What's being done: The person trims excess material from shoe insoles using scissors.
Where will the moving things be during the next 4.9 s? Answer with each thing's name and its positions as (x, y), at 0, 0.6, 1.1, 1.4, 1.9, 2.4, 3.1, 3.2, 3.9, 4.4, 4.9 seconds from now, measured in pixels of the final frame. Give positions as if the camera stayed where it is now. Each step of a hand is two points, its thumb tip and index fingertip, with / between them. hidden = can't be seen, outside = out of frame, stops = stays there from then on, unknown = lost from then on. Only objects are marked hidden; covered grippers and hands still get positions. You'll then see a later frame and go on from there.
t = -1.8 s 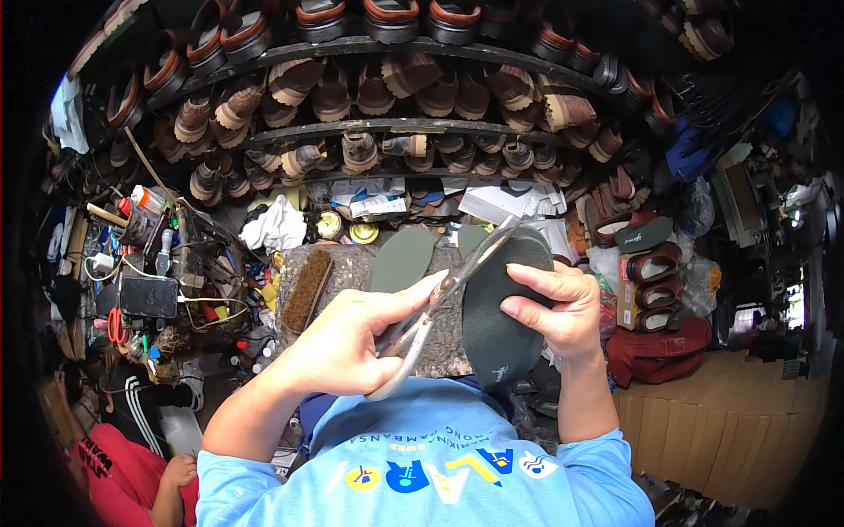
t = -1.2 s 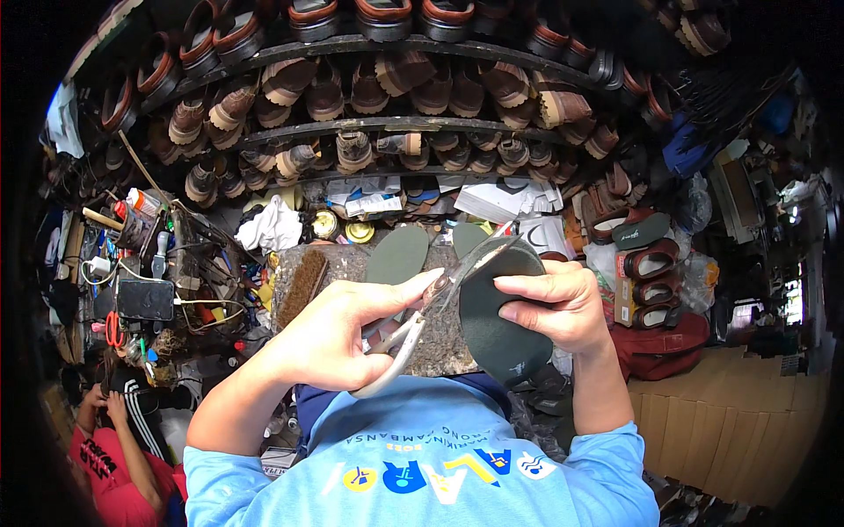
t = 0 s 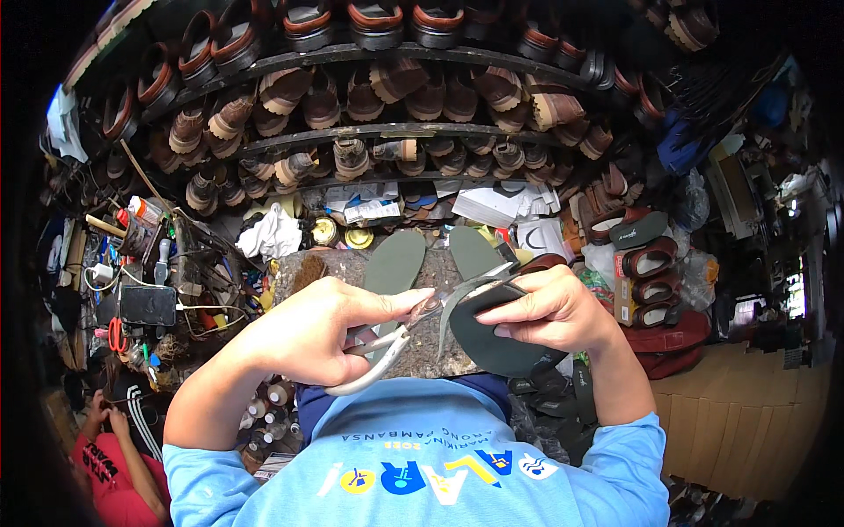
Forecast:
large metal scissors: (414, 316) (411, 329) (427, 257) (385, 278) (351, 205) (413, 303) (392, 265) (390, 266) (390, 271) stops
green insole with grey patterned underside: (504, 332) (504, 342) (501, 334) (482, 327) (464, 224) (532, 221) (544, 232) (546, 235) (559, 246) (558, 240) (517, 245)
green insole with white logo: hidden hidden hidden hidden hidden (527, 217) (544, 225) (546, 228) (558, 238) (557, 232) hidden
left hand: (375, 360)/(427, 294) (361, 357)/(435, 297) (393, 330)/(409, 261) (424, 310)/(420, 260) (400, 240)/(373, 194) (407, 364)/(411, 290) (410, 327)/(421, 234) (408, 330)/(423, 237) (392, 333)/(426, 255) (382, 330)/(411, 263) (378, 327)/(415, 258)
right hand: (512, 333)/(482, 318) (503, 342)/(471, 330) (505, 332)/(469, 326) (535, 346)/(495, 320) (424, 251)/(428, 226) (481, 216)/(490, 199) (481, 242)/(501, 214) (485, 245)/(503, 216) (486, 265)/(507, 228) (481, 273)/(494, 236) unknown

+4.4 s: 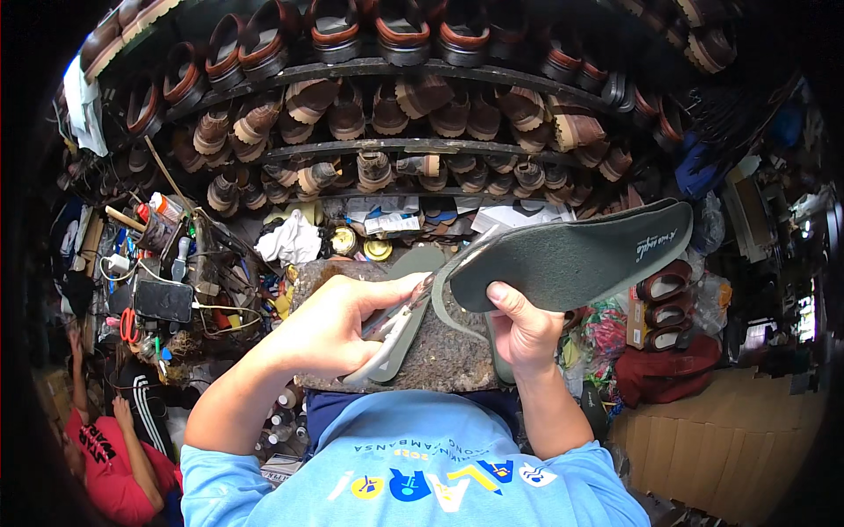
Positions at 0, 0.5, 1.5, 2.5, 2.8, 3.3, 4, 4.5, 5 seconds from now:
large metal scissors: (417, 298) (416, 297) (340, 349) stops
green insole with grey patterned underside: (572, 263) (533, 267) (470, 272) (503, 289) (463, 288) (493, 299) (478, 272) (488, 268) (490, 265)
green insole with white logo: (572, 256) hidden hidden (392, 253) (429, 275) (472, 260) hidden hidden hidden
left hand: (397, 344)/(429, 280) (394, 341)/(433, 276) (341, 379)/(339, 332) (407, 328)/(374, 287) (417, 331)/(414, 296) (431, 329)/(419, 312) (433, 329)/(424, 286) (419, 338)/(413, 299) (406, 346)/(406, 312)

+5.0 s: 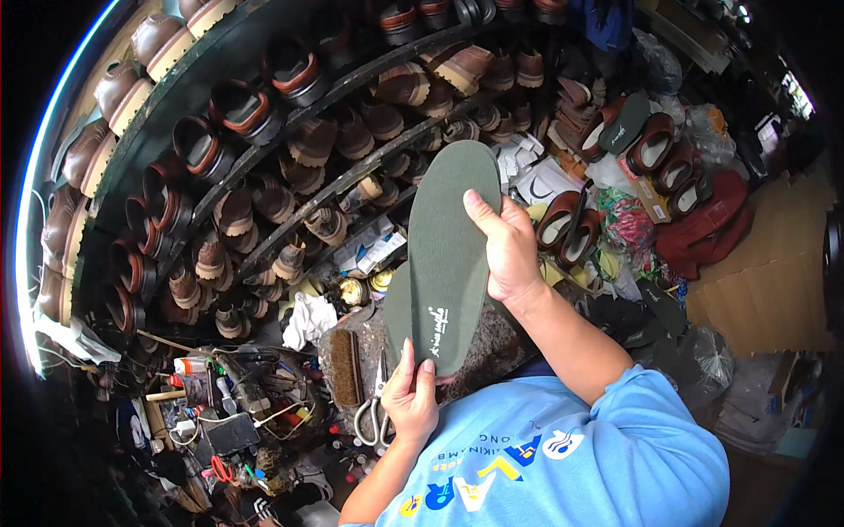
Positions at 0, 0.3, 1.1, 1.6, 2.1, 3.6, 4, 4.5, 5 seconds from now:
large metal scissors: (378, 399) (378, 399) (378, 399) (381, 397) (378, 391) (414, 349) (403, 345) (400, 342) (385, 351)
green insole with grey patterned underside: (448, 257) (449, 253) (448, 260) (439, 277) (452, 297) (471, 310) (468, 316) (473, 317) (477, 318)
green insole with white logo: hidden hidden hidden (437, 268) (447, 289) (470, 301) (467, 306) (472, 307) (476, 311)
left hand: (428, 365)/(410, 338) (443, 374)/(406, 338) (450, 381)/(403, 349) (388, 440)/(373, 407) (404, 422)/(375, 372) (439, 383)/(417, 311) (430, 380)/(407, 307) (420, 375)/(409, 306) (403, 379)/(398, 307)
right hand: (476, 192)/(459, 186) (472, 198)/(463, 186) (468, 203)/(489, 158) (442, 250)/(423, 230) (448, 293)/(432, 252) (475, 309)/(457, 259) (473, 314)/(452, 266) (479, 318)/(455, 275) (484, 323)/(451, 290)

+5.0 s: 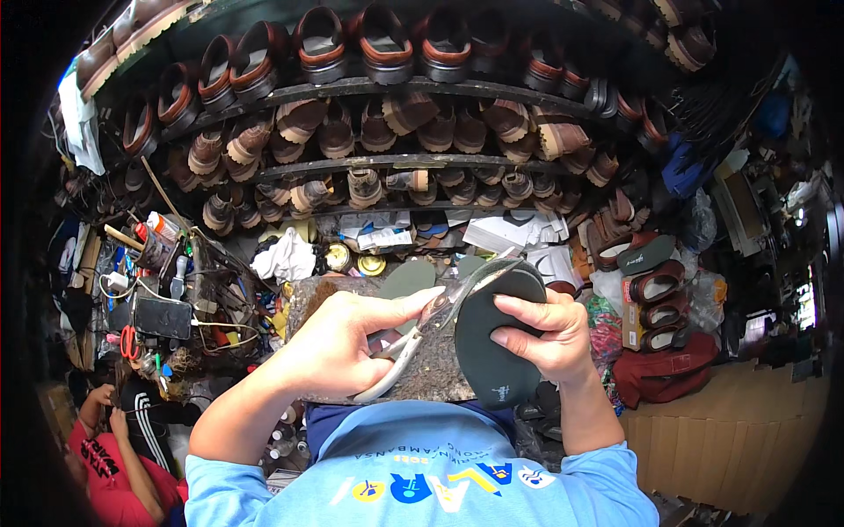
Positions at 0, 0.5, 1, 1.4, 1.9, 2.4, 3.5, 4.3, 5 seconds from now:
large metal scissors: (422, 320) (421, 316) (416, 325) (413, 331) (411, 341) (455, 301) (389, 325) (382, 302) (379, 305)
green insole with grey patterned underside: (497, 335) (500, 337) (497, 346) (495, 352) (500, 362) (500, 359) (498, 251) (516, 265) (528, 271)
green insole with white logo: (500, 328) hidden hidden hidden hidden hidden (496, 248) (516, 258) (530, 264)
left hand: (404, 355)/(441, 290) (391, 355)/(434, 292) (401, 352)/(431, 303) (391, 364)/(432, 306) (381, 375)/(417, 320) (442, 341)/(444, 280) (394, 376)/(390, 310) (389, 360)/(395, 284) (387, 356)/(397, 290)
right hand: (497, 342)/(494, 301) (500, 344)/(488, 309) (495, 350)/(477, 321) (490, 356)/(470, 328) (498, 363)/(467, 342) (487, 362)/(449, 355) (434, 262)/(452, 236) (446, 278)/(461, 249) (452, 292)/(467, 262)

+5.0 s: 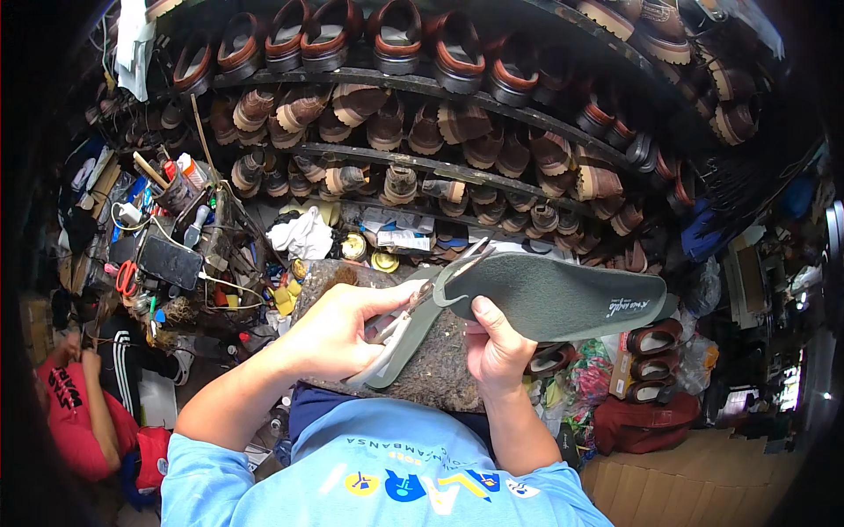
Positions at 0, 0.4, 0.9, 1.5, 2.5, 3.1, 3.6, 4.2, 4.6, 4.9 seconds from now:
large metal scissors: (417, 300) (409, 307) (405, 311) (401, 304) hidden hidden hidden (348, 348) stops
green insole with grey patterned underside: (554, 298) (560, 304) (559, 305) (553, 296) (495, 372) (368, 314) (390, 288) (496, 331) (513, 325) (512, 303)
green insole with white logo: (554, 292) (559, 299) (557, 301) (552, 292) hidden (356, 318) (364, 327) (364, 327) (369, 317) (399, 310)
green insole with white logo: (525, 293) (525, 293) (525, 293) (525, 293) (525, 293) (504, 338) (514, 340) (489, 280) (520, 276) (544, 273)
left hand: (406, 352)/(428, 290) (398, 350)/(420, 294) (392, 347)/(417, 297) (383, 344)/(411, 293) (382, 375)/(409, 350) (339, 362)/(333, 336) (351, 341)/(371, 316) (462, 368)/(465, 353) (373, 368)/(366, 317) (396, 372)/(383, 325)
right hand: (481, 303)/(499, 278) (482, 316)/(500, 288) (479, 320)/(496, 291) (469, 316)/(486, 290) (553, 405)/(530, 359) (486, 392)/(495, 361) (481, 391)/(510, 365) (508, 372)/(497, 353) (498, 382)/(485, 340) (496, 358)/(484, 311)

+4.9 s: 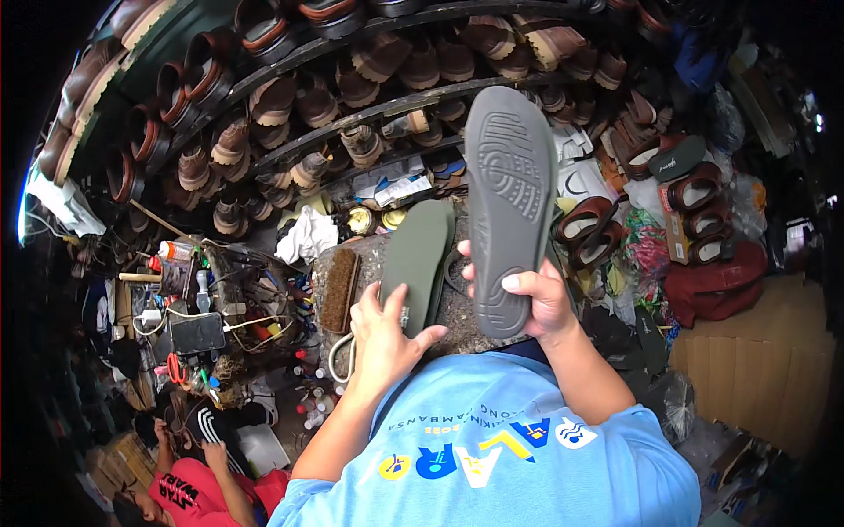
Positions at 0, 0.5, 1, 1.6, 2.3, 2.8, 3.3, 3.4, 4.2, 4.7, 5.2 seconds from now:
green insole with grey patterned underside: (508, 211) (501, 176) (514, 175) (530, 175) (534, 158) (539, 174) (537, 175) (533, 175) (516, 170) (513, 169) (505, 176)
green insole with white logo: (413, 263) (423, 239) stops
green insole with white logo: (516, 165) (555, 138) hidden hidden (577, 156) hidden hidden hidden hidden hidden hidden
left hand: (431, 329)/(398, 288) (480, 311)/(454, 254) (482, 300)/(460, 252) (493, 300)/(468, 251) (494, 282)/(462, 239) (495, 293)/(476, 249) (471, 278)/(469, 248) (468, 275)/(466, 246) (475, 283)/(463, 236) (470, 280)/(461, 238) (454, 261)/(452, 234)
right hand: (513, 280)/(483, 232) (476, 256)/(470, 208) (500, 208)/(466, 206) (578, 199)/(491, 180) (588, 198)/(494, 171) (566, 173)/(499, 170) (574, 172)/(498, 170) (564, 170)/(491, 169) (554, 173)/(483, 168) (545, 171)/(476, 168) (526, 173)/(467, 179)

